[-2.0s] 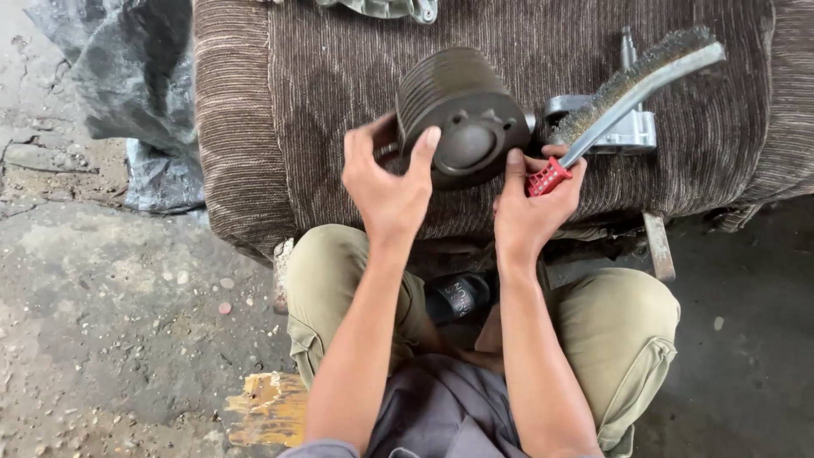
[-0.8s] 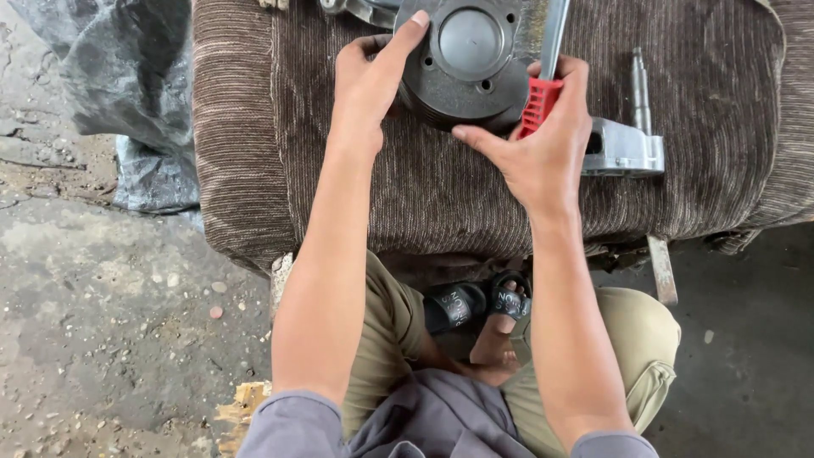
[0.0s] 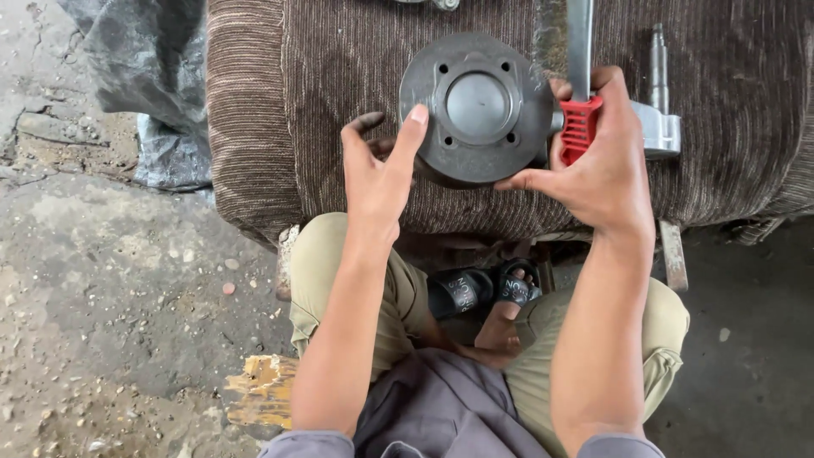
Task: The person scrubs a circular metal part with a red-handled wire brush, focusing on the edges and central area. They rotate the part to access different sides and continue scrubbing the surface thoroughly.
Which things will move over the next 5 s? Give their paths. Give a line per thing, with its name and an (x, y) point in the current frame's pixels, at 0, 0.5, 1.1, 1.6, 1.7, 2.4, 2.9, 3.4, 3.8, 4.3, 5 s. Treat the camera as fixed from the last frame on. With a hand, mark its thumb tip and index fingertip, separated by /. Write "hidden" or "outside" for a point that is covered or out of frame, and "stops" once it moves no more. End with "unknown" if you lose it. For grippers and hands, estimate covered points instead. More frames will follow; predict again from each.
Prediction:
finned circular metal cylinder: (477, 111) (474, 128) (487, 125) (486, 124) (483, 128) (502, 131) (500, 130) (485, 126) (483, 126) stops
red-handled wire brush: (575, 51) (526, 72) (568, 68) (556, 65) (553, 74) (579, 122) (708, 91) (705, 70) (670, 80) (633, 88) (576, 160)
silver metal bracket with shaft: (654, 129) (654, 129) (654, 129) (654, 129) (654, 129) (654, 129) (654, 129) (627, 129) (604, 141) (584, 147) (586, 146)
left hand: (419, 117)/(382, 115) (413, 117)/(391, 121) (429, 109)/(395, 109) (463, 44)/(442, 39) (455, 54)/(456, 59) (466, 98)/(449, 81) (456, 97)/(437, 80) (423, 99)/(425, 89) (417, 99)/(426, 89) (418, 98)/(424, 88) (462, 195)/(455, 174)
right hand: (503, 187)/(571, 94) (492, 195)/(545, 111) (504, 199)/(567, 99) (501, 202)/(570, 107) (531, 187)/(593, 103) (616, 174)/(601, 148) (651, 157)/(673, 140) (652, 120)/(696, 116) (614, 142)/(660, 122) (581, 149)/(629, 138) (602, 225)/(605, 179)

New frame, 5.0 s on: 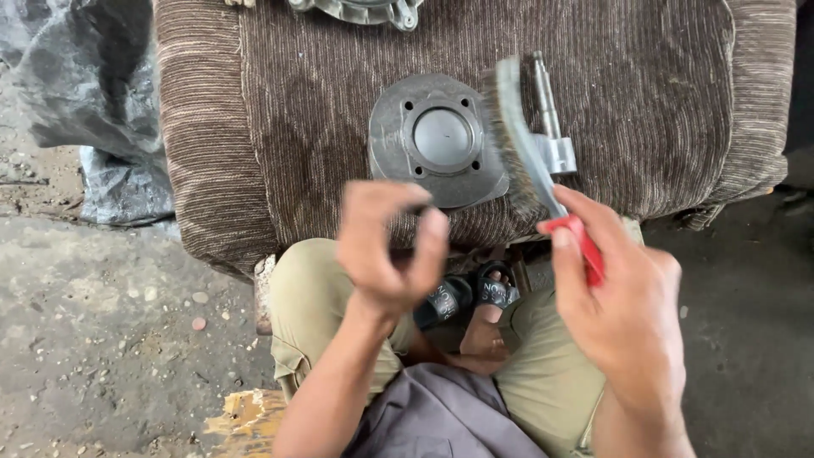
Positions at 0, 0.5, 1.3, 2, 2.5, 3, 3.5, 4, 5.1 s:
red-handled wire brush: (535, 172) (545, 160) (546, 194) (588, 210) (508, 133) (520, 121) (520, 81) (503, 138) (535, 157)
left hand: (430, 214)/(422, 195) (392, 20)/(403, 10) (370, 30)/(362, 12) (384, 45)/(377, 29) (374, 38)/(367, 20) (340, 5)/outside (359, 43)/(351, 23) (449, 123)/(447, 59) (405, 59)/(377, 3)
right hand: (564, 232)/(563, 188) (557, 214)/(561, 171) (559, 248)/(556, 206) (592, 278)/(609, 229) (547, 176)/(538, 142) (562, 165)/(547, 128) (569, 122)/(558, 101) (560, 175)/(559, 123) (671, 78)/(639, 93)

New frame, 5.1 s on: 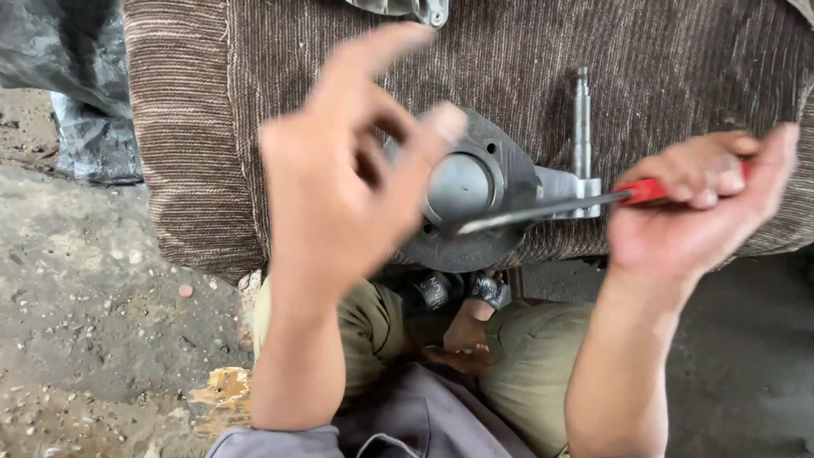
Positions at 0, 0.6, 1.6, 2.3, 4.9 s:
red-handled wire brush: (585, 204) (609, 228) (609, 236) (646, 235) (705, 294)
left hand: (451, 106)/(421, 23) (385, 95)/(364, 43) (389, 100)/(366, 52) (390, 108)/(370, 57) (535, 254)/(541, 232)
right hand: (798, 148)/(749, 162) outside/(786, 188) (795, 179)/(783, 171) (804, 206)/(810, 236) outside

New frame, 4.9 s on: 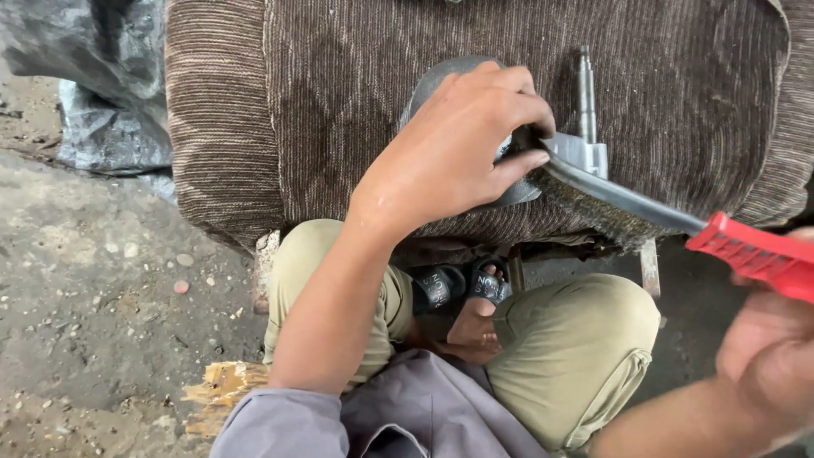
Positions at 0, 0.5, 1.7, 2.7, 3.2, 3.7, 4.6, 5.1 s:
finned circular metal cylinder: (468, 130) (468, 130) (468, 130) (482, 120) (480, 123) (484, 124) (488, 114) (488, 114)
red-handled wire brush: (674, 223) (599, 208) (701, 120) (562, 135) (563, 156) (570, 163) (479, 134) (509, 197)
left hand: (536, 160)/(540, 136) (594, 178)/(609, 153) (437, 74)/(428, 10) (444, 68)/(430, 60) (442, 66)/(428, 66) (442, 69)/(426, 65) (385, 80)/(383, 49) (384, 97)/(381, 76)
right hand: outside/(801, 250) (622, 253)/(627, 217) (661, 220)/(666, 187) (585, 222)/(590, 160) (585, 234)/(588, 169) (592, 246)/(594, 180) (532, 222)/(522, 163) (565, 272)/(545, 207)

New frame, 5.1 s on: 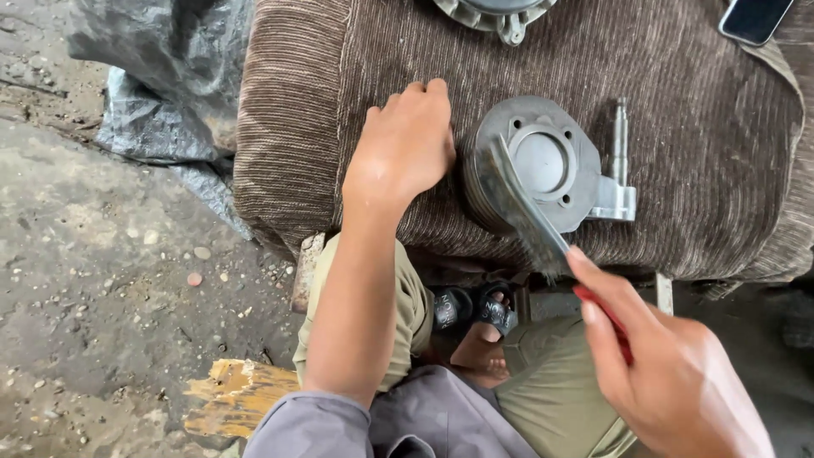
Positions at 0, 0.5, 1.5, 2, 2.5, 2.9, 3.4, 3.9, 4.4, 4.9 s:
red-handled wire brush: (547, 242) (563, 263) (548, 239) (538, 226) (563, 241) (562, 242) (572, 244) (574, 237) (611, 260) (623, 271)
right hand: (593, 314)/(580, 254) (609, 334)/(592, 275) (602, 314)/(583, 254) (596, 297)/(578, 240) (621, 313)/(600, 252) (614, 318)/(594, 258) (630, 321)/(608, 254) (633, 309)/(609, 246) (670, 328)/(644, 263) (687, 344)/(661, 279)

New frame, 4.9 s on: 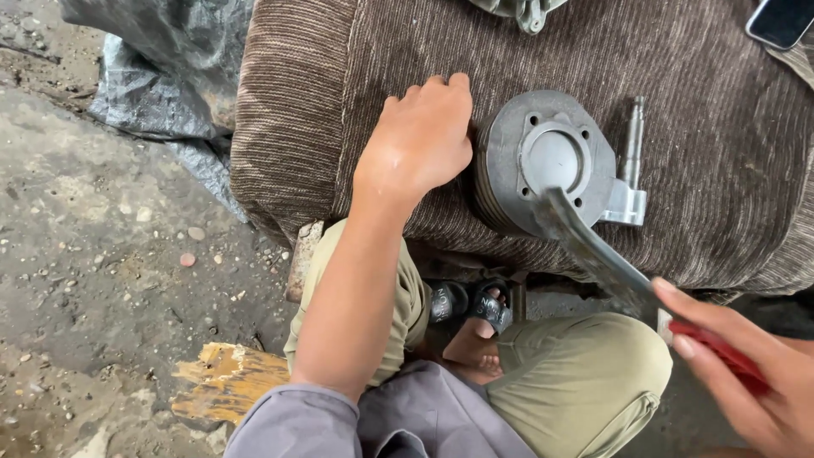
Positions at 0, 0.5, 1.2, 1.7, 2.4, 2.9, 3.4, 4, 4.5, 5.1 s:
red-handled wire brush: (630, 277) (633, 285) (592, 261) (586, 242) (605, 267) (594, 267) (562, 220) (524, 128) (525, 145) (540, 166)
right hand: (690, 354)/(668, 287) (685, 355)/(663, 286) (642, 327)/(628, 261) (640, 304)/(621, 241) (652, 333)/(638, 268) (638, 334)/(626, 267) (601, 281)/(592, 216) (550, 212)/(549, 138) (557, 225)/(552, 157) (570, 244)/(563, 177)

